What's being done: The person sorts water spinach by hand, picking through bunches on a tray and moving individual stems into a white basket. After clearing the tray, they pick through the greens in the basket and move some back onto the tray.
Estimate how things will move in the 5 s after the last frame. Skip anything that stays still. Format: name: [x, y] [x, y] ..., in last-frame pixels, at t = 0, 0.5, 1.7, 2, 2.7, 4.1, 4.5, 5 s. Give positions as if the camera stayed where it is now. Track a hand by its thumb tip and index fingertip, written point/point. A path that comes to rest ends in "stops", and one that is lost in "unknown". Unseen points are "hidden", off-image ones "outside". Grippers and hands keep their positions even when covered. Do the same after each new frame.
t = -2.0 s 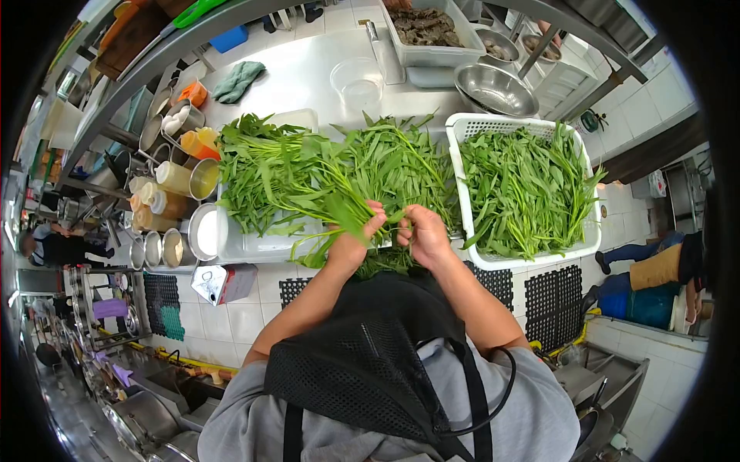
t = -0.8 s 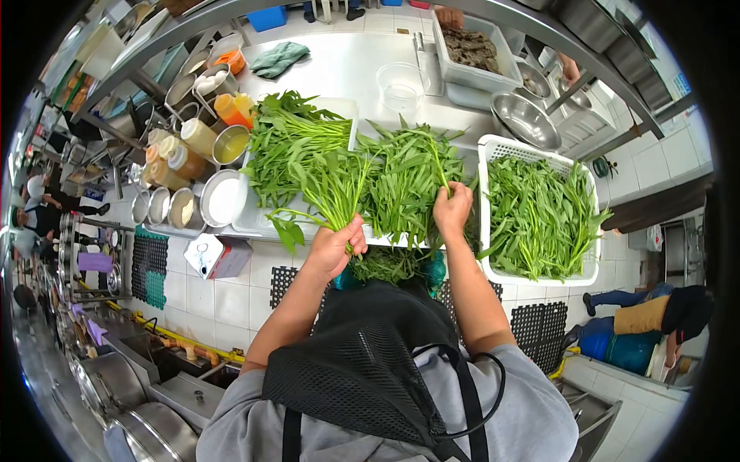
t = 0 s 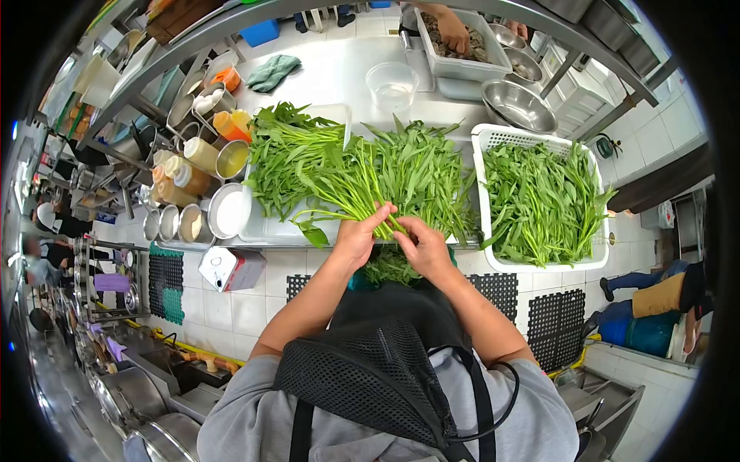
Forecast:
large bunch of water spinach: [345, 192] [354, 196] [328, 202] [334, 190] [339, 183] [336, 184] [343, 183] [353, 178]
water spinach stem: hidden hidden hidden hidden [463, 110] [432, 155] [431, 170] [390, 181]
left hand: [382, 204]/[386, 200] [389, 215]/[393, 212] [360, 216]/[361, 219] [369, 209]/[369, 212] [376, 203]/[385, 202] [369, 200]/[371, 201] [376, 198]/[377, 197] [394, 198]/[391, 192]
right hand: [398, 233]/[401, 217] [410, 231]/[403, 233] [380, 204]/[389, 176] [412, 174]/[416, 164] [467, 128]/[469, 123] [448, 169]/[446, 173] [437, 172]/[434, 178] [408, 195]/[403, 204]

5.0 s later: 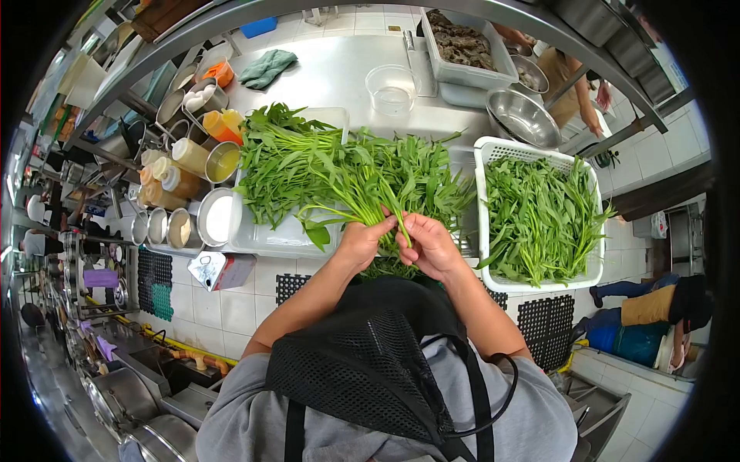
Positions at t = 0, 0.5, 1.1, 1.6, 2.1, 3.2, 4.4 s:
large bunch of water spinach: [350, 193] [336, 191] [353, 203] [300, 188] [301, 190] [339, 213] [391, 277]
left hand: [393, 216]/[389, 209] [381, 212]/[373, 204] [385, 217]/[383, 216] [333, 198]/[341, 196] [336, 202]/[341, 207] [369, 230]/[378, 226] [380, 269]/[389, 255]
right hand: [408, 217]/[403, 226] [410, 220]/[409, 223] [384, 234]/[392, 223] [400, 260]/[410, 249] [391, 264]/[405, 257] [389, 261]/[389, 261] [414, 252]/[401, 253]

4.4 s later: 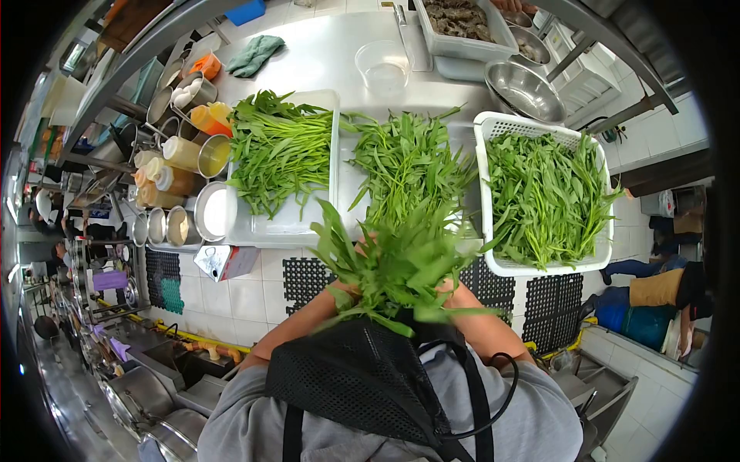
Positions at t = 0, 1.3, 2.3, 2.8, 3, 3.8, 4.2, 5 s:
large bunch of water spinach: [391, 263] [283, 210] [331, 196] [335, 186] [330, 183] [356, 170] [371, 171] [349, 169]
left hand: [379, 256]/[388, 241] [314, 214]/[321, 212] [369, 221]/[368, 211] [365, 212]/[365, 209] [360, 206]/[359, 205] [394, 201]/[390, 188] [395, 207]/[395, 195] [392, 201]/[385, 183]
right hand: [414, 236]/[400, 238] [415, 174]/[418, 176] [403, 198]/[412, 205] [392, 216]/[402, 215] [398, 199]/[410, 192] [430, 191]/[430, 189] [420, 198]/[427, 184] [408, 192]/[410, 189]

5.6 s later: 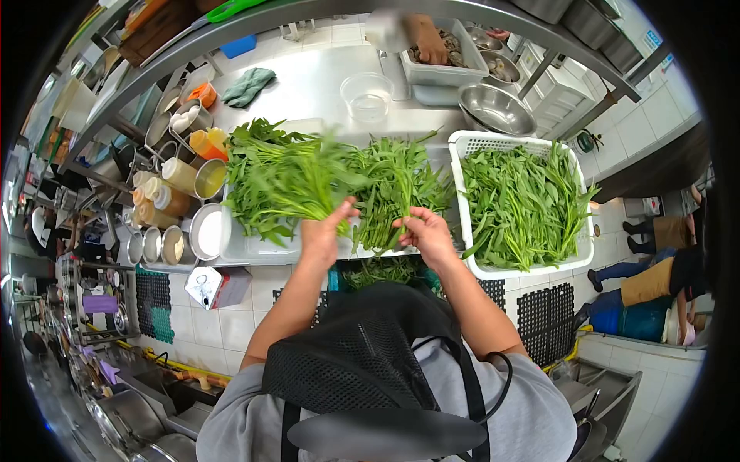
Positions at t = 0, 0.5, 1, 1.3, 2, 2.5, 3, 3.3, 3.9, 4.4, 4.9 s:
large bunch of water spinach: [305, 187] [333, 207] [297, 192] [291, 190] [318, 194] [329, 175] [324, 188] [331, 187] [340, 191] [346, 194] [334, 184]
water spinach stem: [406, 191] [435, 149] hidden hidden hidden hidden hidden hidden hidden hidden hidden
few water spinach stems: hidden hidden hidden [392, 183] [402, 181] [410, 194] [400, 197] [389, 204] [387, 197] [382, 188] hidden
left hand: [348, 200]/[340, 191] [372, 226]/[366, 214] [326, 205]/[328, 202] [322, 206]/[328, 203] [357, 216]/[358, 211] [369, 202]/[362, 196] [366, 206]/[365, 201] [376, 204]/[372, 197] [384, 211]/[383, 201] [387, 221]/[388, 210] [367, 204]/[370, 199]
right hand: [407, 216]/[405, 210] [413, 199]/[422, 187] [397, 205]/[407, 196] [396, 207]/[406, 204] [417, 206]/[415, 207] [424, 221]/[422, 223] [418, 228]/[411, 220] [407, 241]/[401, 231] [397, 231]/[395, 230] [400, 227]/[399, 229] [405, 253]/[408, 259]

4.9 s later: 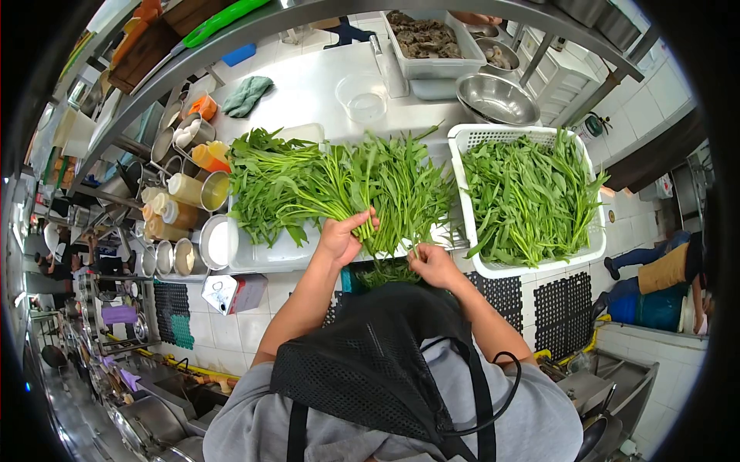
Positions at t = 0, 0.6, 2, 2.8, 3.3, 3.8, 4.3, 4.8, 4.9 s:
large bunch of water spinach: [330, 191] [197, 185] [253, 166] [275, 170] stops
left hand: [365, 209]/[368, 203] [266, 192]/[268, 192] [238, 254]/[229, 245] [284, 153]/[279, 135] [288, 156]/[275, 142] [290, 156]/[274, 140] [289, 155]/[274, 142] [290, 159]/[280, 137] [292, 164]/[286, 141]
right hand: [409, 254]/[413, 260] [410, 284]/[409, 268] [289, 159]/[279, 140] [372, 255]/[379, 244] [393, 296]/[399, 295] [393, 295]/[400, 293] [394, 294]/[400, 292] [397, 298]/[402, 296] [398, 300]/[403, 298]

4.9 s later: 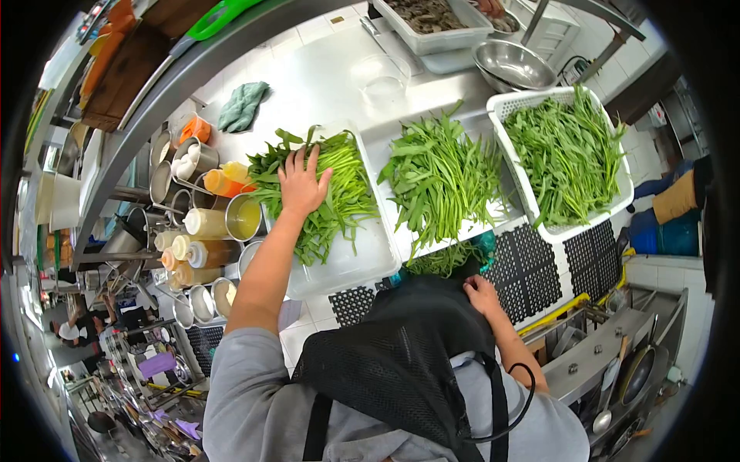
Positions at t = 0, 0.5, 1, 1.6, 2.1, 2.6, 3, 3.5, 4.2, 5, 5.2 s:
small bunch of water spinach: hidden hidden hidden hidden [444, 198] [441, 209] [446, 212] [426, 213] [432, 212] [422, 214] [441, 214]
left hand: [330, 168]/[316, 144] [335, 159]/[314, 134] [454, 231]/[446, 221] [444, 201]/[440, 202] [450, 229]/[448, 226] [451, 227]/[450, 225] [450, 221]/[451, 221] [453, 220]/[449, 216] [455, 225]/[449, 217] [439, 235]/[440, 226] [452, 226]/[456, 230]
right hand: [465, 282]/[468, 279] [475, 244]/[478, 243] [480, 187]/[474, 190] [479, 201]/[479, 198] [461, 211]/[460, 218] [483, 198]/[481, 201] [470, 231]/[469, 237] [476, 224]/[484, 229] [470, 236]/[468, 238] [484, 220]/[480, 222] [463, 239]/[461, 231]

